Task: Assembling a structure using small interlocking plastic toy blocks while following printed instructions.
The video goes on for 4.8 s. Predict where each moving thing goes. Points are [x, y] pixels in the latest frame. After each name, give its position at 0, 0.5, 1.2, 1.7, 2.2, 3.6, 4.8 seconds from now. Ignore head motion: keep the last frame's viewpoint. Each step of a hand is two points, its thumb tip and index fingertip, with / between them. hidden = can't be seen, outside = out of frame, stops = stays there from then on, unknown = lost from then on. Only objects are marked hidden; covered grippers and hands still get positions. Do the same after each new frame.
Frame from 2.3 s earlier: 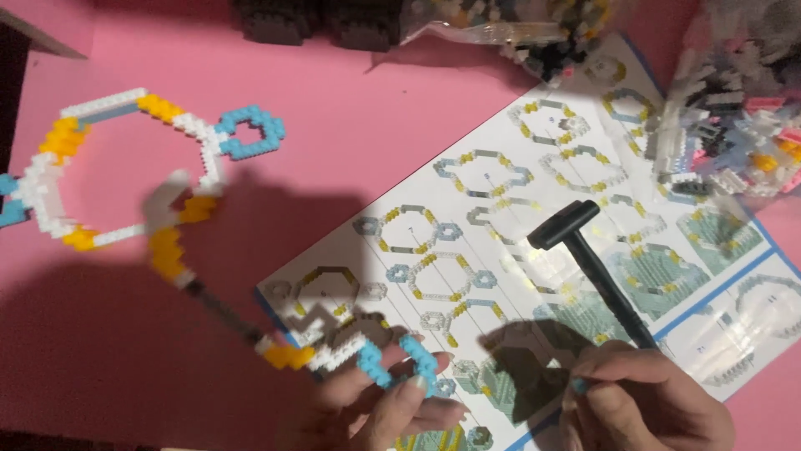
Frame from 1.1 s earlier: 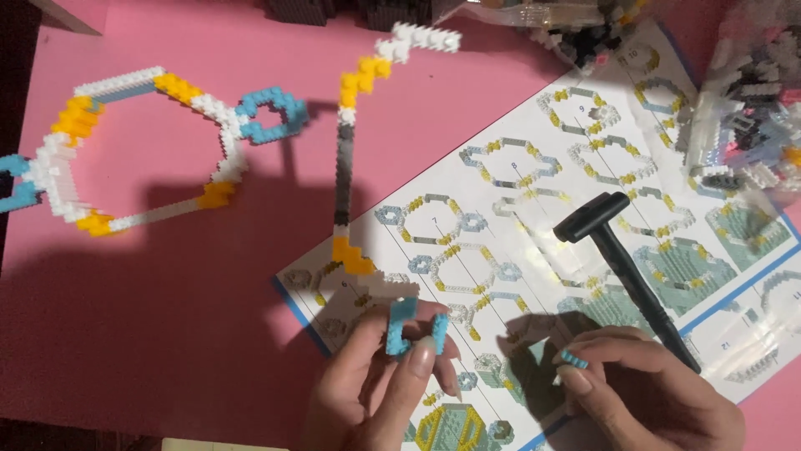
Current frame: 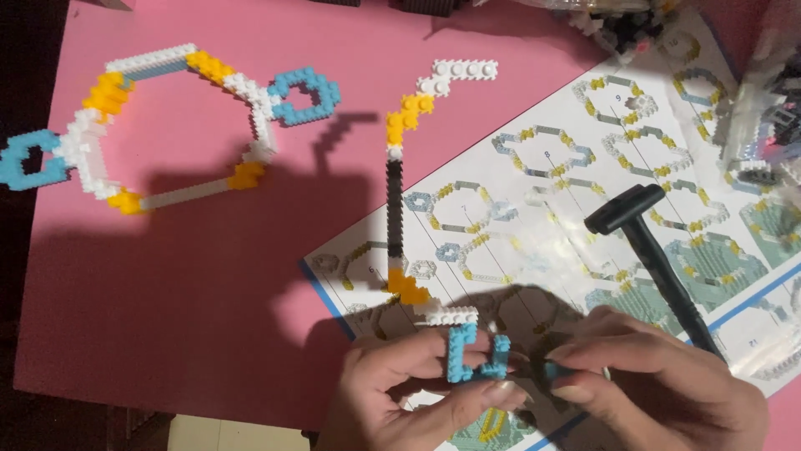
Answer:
curved white, yellow and gray block assembly with blue loop: [405, 287] [414, 280] [424, 291] [425, 287] [425, 295] [488, 248] [628, 331]
small light blue block: [552, 371] [547, 346] [505, 360] [508, 356] [510, 363] [551, 387] [538, 392]
left hand: [507, 392]/[497, 350] [499, 385]/[510, 368] [499, 400]/[509, 383] [496, 392]/[510, 376] [498, 395]/[506, 376] [508, 386]/[493, 373] [504, 413]/[512, 384]
right hand: [559, 386]/[562, 360] [537, 358]/[545, 326] [499, 381]/[503, 347] [503, 373]/[502, 344] [506, 385]/[499, 351] [555, 399]/[566, 400] [541, 400]/[535, 379]

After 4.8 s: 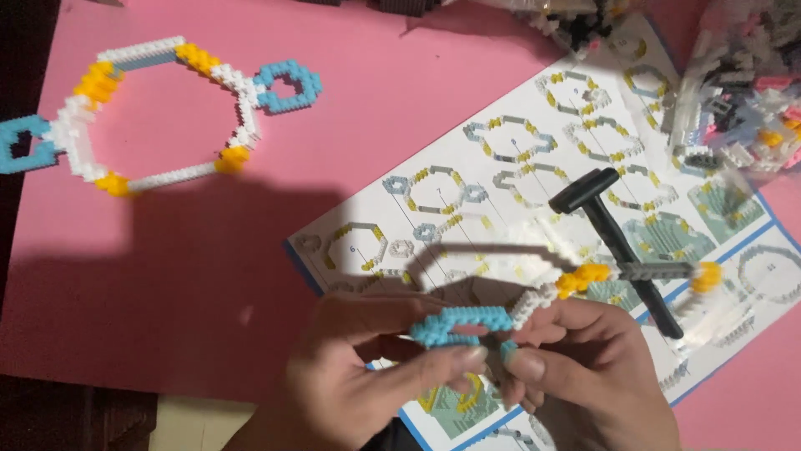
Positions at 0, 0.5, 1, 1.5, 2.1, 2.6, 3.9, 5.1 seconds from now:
curved white, yellow and gray block assembly with blue loop: [579, 278] [515, 207] [530, 209] [537, 219] [534, 221] [530, 216] [525, 209] [521, 220]
small light blue block: [508, 351] [508, 321] [498, 322] [498, 330] [499, 328] [498, 325] [496, 317] [491, 319]
left hand: [473, 359]/[480, 335] [441, 304]/[469, 285] [453, 312]/[483, 291] [459, 327]/[484, 298] [461, 330]/[492, 300] [462, 328]/[487, 299] [462, 321]/[487, 293] [455, 315]/[488, 295]
right hand: [510, 357]/[505, 339] [515, 312]/[510, 347] [511, 318]/[489, 320] [511, 325]/[497, 317] [509, 327]/[496, 316] [510, 319]/[492, 312] [503, 308]/[483, 308] [495, 313]/[484, 305]

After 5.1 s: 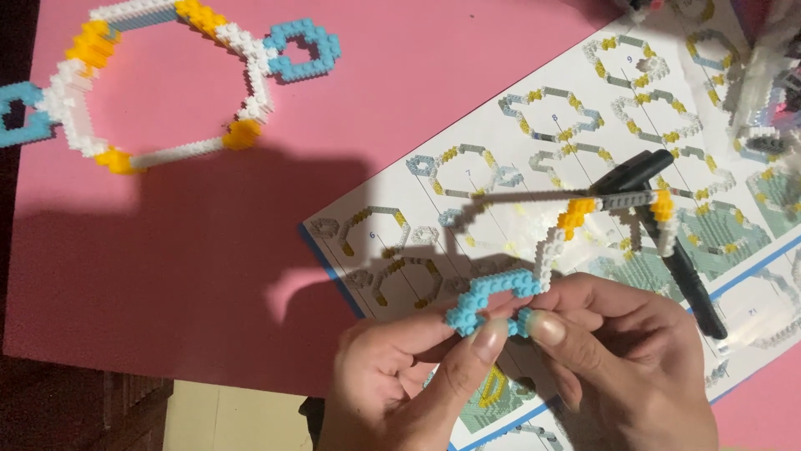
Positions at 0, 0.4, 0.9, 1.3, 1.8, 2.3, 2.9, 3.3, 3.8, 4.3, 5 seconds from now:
curved white, yellow and gray block assembly with blue loop: [574, 217] [570, 206] [561, 210] [554, 210] [550, 206] [578, 224] [475, 262] [420, 250] [405, 270] [418, 241] [425, 255]
small light blue block: [524, 322] [525, 314] [518, 317] [514, 317] [507, 310] hidden hidden hidden hidden hidden hidden
left hand: [497, 328]/[526, 298] [498, 316]/[522, 289] [489, 324]/[508, 284] [482, 322]/[506, 294] [484, 319]/[507, 288] [495, 364]/[518, 313] [468, 379]/[482, 333] unknown
right hand: [530, 316]/[517, 305] [533, 309]/[517, 309] [524, 308]/[510, 307] [522, 313]/[506, 309] [514, 309]/[503, 308] [542, 348]/[538, 328] [510, 372]/[505, 355] [469, 359]/[459, 348] [481, 351]/[477, 359] [501, 351]/[491, 344] [498, 323]/[493, 338]

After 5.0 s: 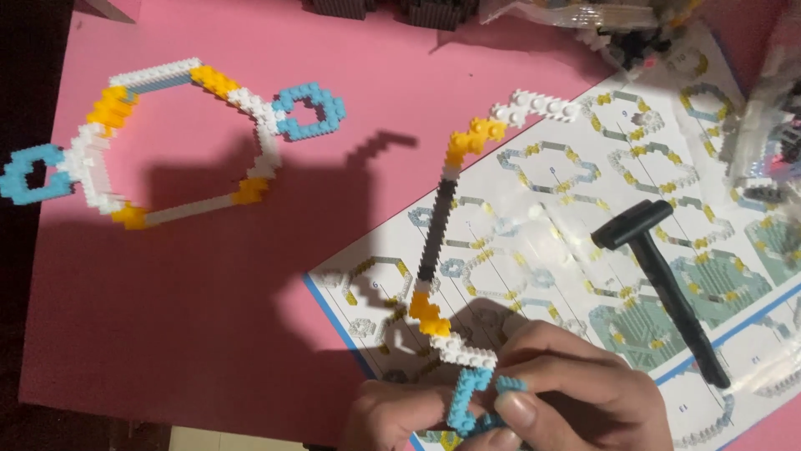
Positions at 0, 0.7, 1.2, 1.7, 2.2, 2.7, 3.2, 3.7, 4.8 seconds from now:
curved white, yellow and gray block assembly with blue loop: [428, 316] [425, 382] [410, 357] [421, 362] [402, 345] [414, 304] [435, 313] [453, 318] [459, 316]
left hand: [506, 424]/[473, 420] [445, 386]/[477, 399] [456, 381]/[453, 383] [493, 422]/[505, 385] [498, 415]/[500, 383] [474, 380]/[508, 359] [523, 373]/[512, 348] [542, 384]/[526, 368] [544, 378]/[539, 354]
right hand: [499, 393]/[494, 405] [549, 403]/[559, 421] [539, 386]/[556, 404] [536, 421]/[539, 432] [766, 436]/[745, 440] outside [699, 123]/[684, 131] outside [682, 35]/[666, 47]

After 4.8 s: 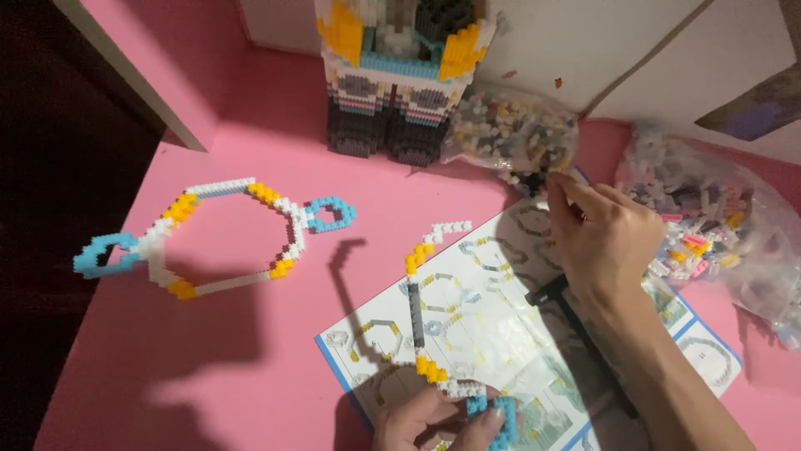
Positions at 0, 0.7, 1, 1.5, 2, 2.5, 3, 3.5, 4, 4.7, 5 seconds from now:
curved white, yellow and gray block assembly with blue loop: [431, 370] [390, 342] [381, 315] [370, 346] [343, 315] [331, 312] [419, 291] [440, 305] [456, 305] stops
tiny light blue block: hidden hidden hidden [512, 349] [512, 349] [512, 349] [508, 365] [504, 383] [499, 404] [497, 385] [501, 393]
left hand: [500, 414]/[495, 397] [448, 379]/[455, 371] [433, 363]/[448, 345] [408, 390]/[444, 386] [393, 386]/[424, 360] [409, 391]/[411, 378] [449, 393]/[454, 385] [467, 407]/[470, 403] [477, 404]/[483, 391] [482, 412]/[488, 386] [482, 418]/[487, 396]
right hand: [555, 174]/[547, 180] [532, 304]/[528, 289] [522, 366]/[517, 352] [560, 221]/[559, 214] [551, 219]/[557, 222] [550, 211]/[553, 186] [525, 369]/[516, 342] [534, 378]/[524, 346] [508, 411]/[497, 408] [501, 397]/[503, 385] [511, 404]/[507, 389]

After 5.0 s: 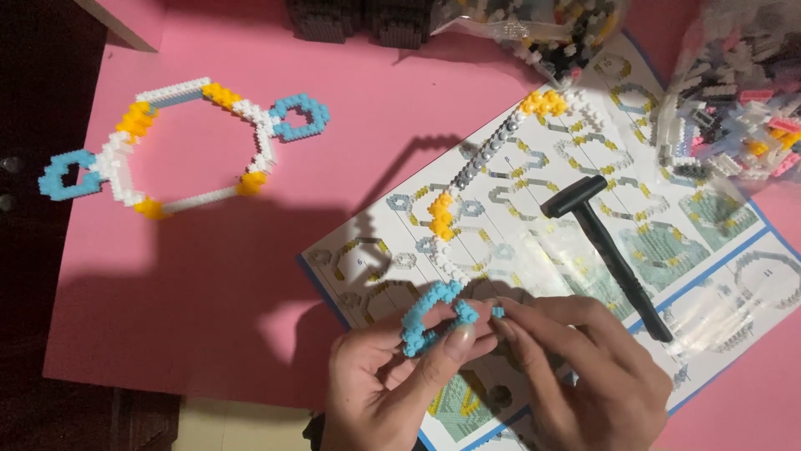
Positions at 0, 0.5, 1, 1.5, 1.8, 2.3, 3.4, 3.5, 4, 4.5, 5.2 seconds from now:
curved white, yellow and gray block assembly with blue loop: [442, 215] [511, 264] [521, 282] [518, 272] [518, 268] [514, 265] [508, 258] [492, 248] [450, 240] [427, 256] [396, 277]
tiny light blue block: [498, 312] [511, 353] [508, 367] [507, 357] [506, 351] [500, 350] [492, 338] hidden hidden hidden hidden
left hand: [464, 337]/[479, 314] [488, 370]/[493, 370] [486, 386]/[506, 371] [487, 372]/[499, 371] [484, 367]/[496, 361] [483, 361]/[498, 358] [482, 355]/[494, 342] [481, 355]/[487, 338] [438, 353]/[415, 338] [504, 350]/[471, 213] [433, 299]/[389, 234]
right hand: [508, 323]/[505, 308] [519, 356]/[512, 357] [513, 365]/[505, 377] [513, 354]/[501, 366] [514, 350]/[500, 359] [512, 349]/[493, 354] [503, 340]/[494, 344] [496, 332]/[490, 338] [510, 324]/[498, 292] [416, 436]/[428, 290] [446, 411]/[438, 317]

